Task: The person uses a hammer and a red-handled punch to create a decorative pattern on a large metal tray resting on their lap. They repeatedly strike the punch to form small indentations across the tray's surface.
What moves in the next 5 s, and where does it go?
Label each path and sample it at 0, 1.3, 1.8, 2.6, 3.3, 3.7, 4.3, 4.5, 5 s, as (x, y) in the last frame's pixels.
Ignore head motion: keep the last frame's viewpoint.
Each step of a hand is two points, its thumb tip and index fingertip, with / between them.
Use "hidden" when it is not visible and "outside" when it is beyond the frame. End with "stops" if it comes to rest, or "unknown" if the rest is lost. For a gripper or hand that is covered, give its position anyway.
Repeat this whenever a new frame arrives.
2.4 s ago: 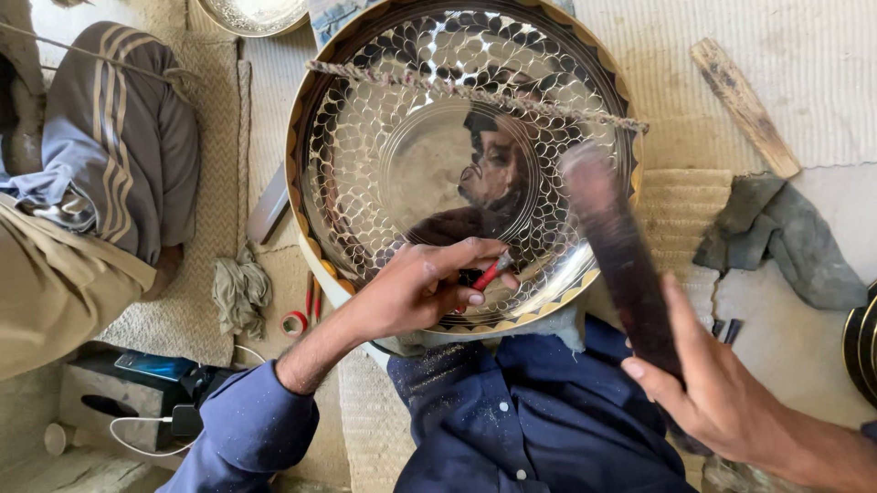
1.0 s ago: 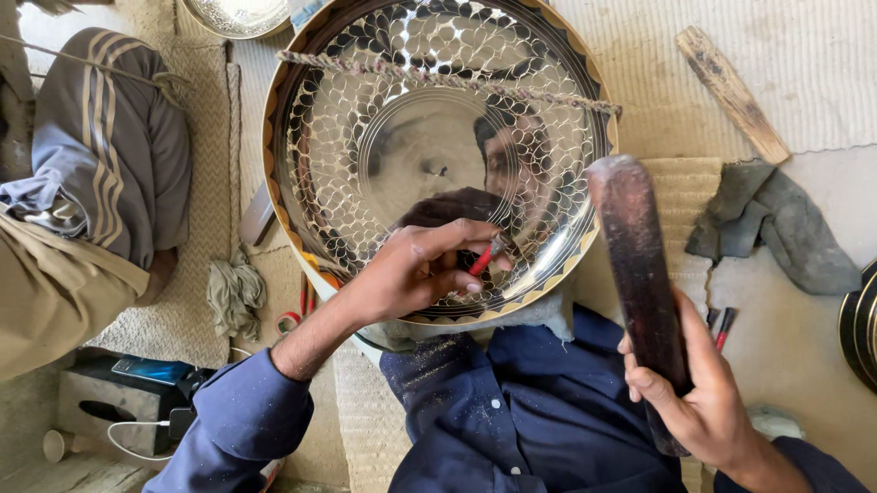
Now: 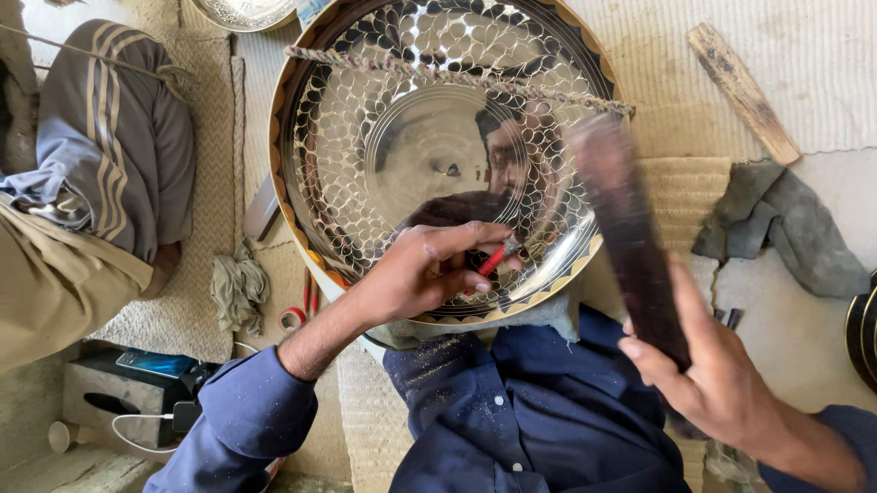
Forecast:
dark wooden mallet stick: (634, 260) (623, 263) (591, 275) (577, 265) (672, 251) (727, 263) (668, 246) (674, 238) (679, 239)
right hand: (619, 351)/(636, 262) (639, 339)/(663, 251) (627, 356)/(633, 272) (630, 353)/(629, 271) (608, 302)/(651, 274) (656, 319)/(728, 282) (649, 326)/(690, 255) (653, 315)/(697, 245) (663, 326)/(689, 260)

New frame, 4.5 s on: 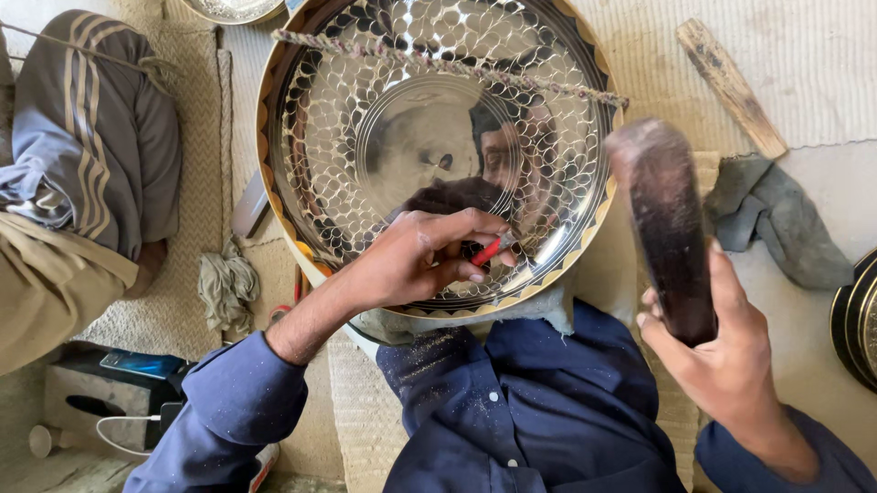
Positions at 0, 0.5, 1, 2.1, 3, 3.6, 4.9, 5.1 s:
dark wooden mallet stick: (669, 233) (673, 234) (620, 252) (622, 250) (718, 267) (771, 299) (614, 203) (606, 204)
red-handled metal punch: (491, 251) (490, 254) (490, 254) (492, 251) (463, 219) (478, 243) stops
left hand: (475, 273)/(504, 231) (480, 280)/(506, 239) (478, 277)/(507, 233) (471, 275)/(505, 235) (466, 245)/(470, 192) (471, 266)/(489, 220) (481, 265)/(499, 215) (478, 263)/(498, 216)
right hand: (647, 310)/(691, 240) (657, 322)/(683, 255) (659, 310)/(674, 245) (656, 318)/(644, 247) (615, 296)/(654, 275) (673, 281)/(816, 251) (632, 273)/(657, 188) (640, 273)/(666, 193)

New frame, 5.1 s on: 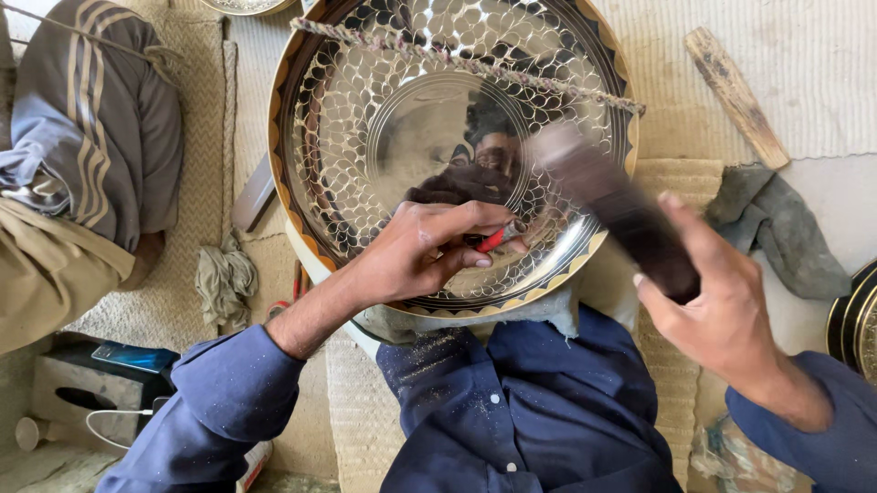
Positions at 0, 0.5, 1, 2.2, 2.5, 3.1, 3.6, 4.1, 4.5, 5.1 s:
dark wooden mallet stick: (617, 208) (680, 184) (775, 221) (578, 224) (589, 224) (581, 235) (647, 204) (585, 219) (582, 215) (643, 144)
red-handled metal punch: (493, 240) (495, 238) (492, 236) (491, 238) (491, 238) (484, 242) (480, 211) (482, 223) (479, 222) (485, 215)
left hand: (486, 261)/(510, 215) (484, 259)/(509, 215) (482, 253)/(504, 211) (479, 257)/(506, 221) (483, 259)/(506, 218) (475, 256)/(501, 217) (482, 238)/(490, 182) (483, 244)/(494, 196) stops
right hand: (647, 278)/(678, 198) (650, 269)/(675, 206) (650, 255)/(766, 193) (666, 250)/(626, 191) (662, 265)/(665, 195) (677, 273)/(636, 216) (659, 256)/(727, 195) (661, 257)/(653, 188) (675, 243)/(612, 186) (653, 239)/(695, 135)

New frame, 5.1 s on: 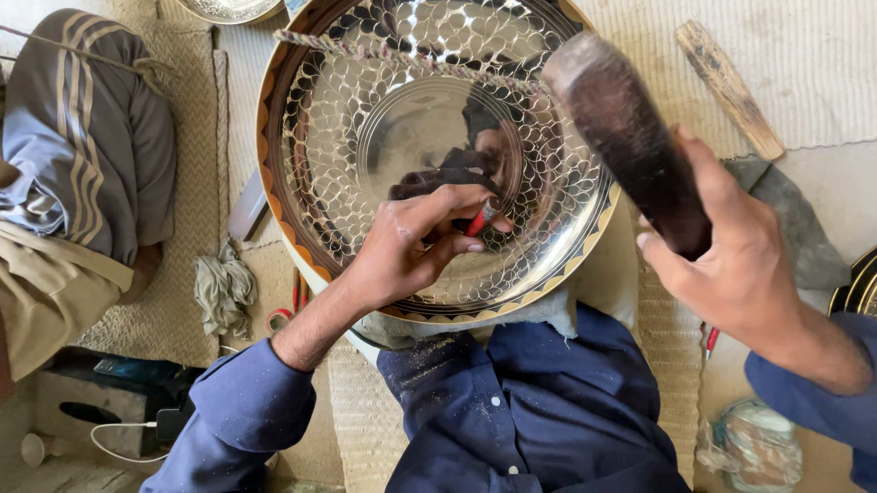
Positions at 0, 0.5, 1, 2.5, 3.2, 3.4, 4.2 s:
dark wooden mallet stick: (633, 144) (583, 193) (581, 189) (571, 212) (699, 151) (624, 146) (656, 192)
left hand: (481, 244)/(489, 197) (480, 243)/(485, 196) (478, 248)/(490, 201) (474, 251)/(487, 202) (473, 247)/(481, 204) (475, 246)/(480, 200) (479, 225)/(476, 175)
right hand: (648, 236)/(684, 134) (663, 221)/(619, 169) (653, 236)/(631, 163) (671, 234)/(610, 188) (647, 227)/(659, 193) (633, 238)/(668, 143) (608, 262)/(664, 214)

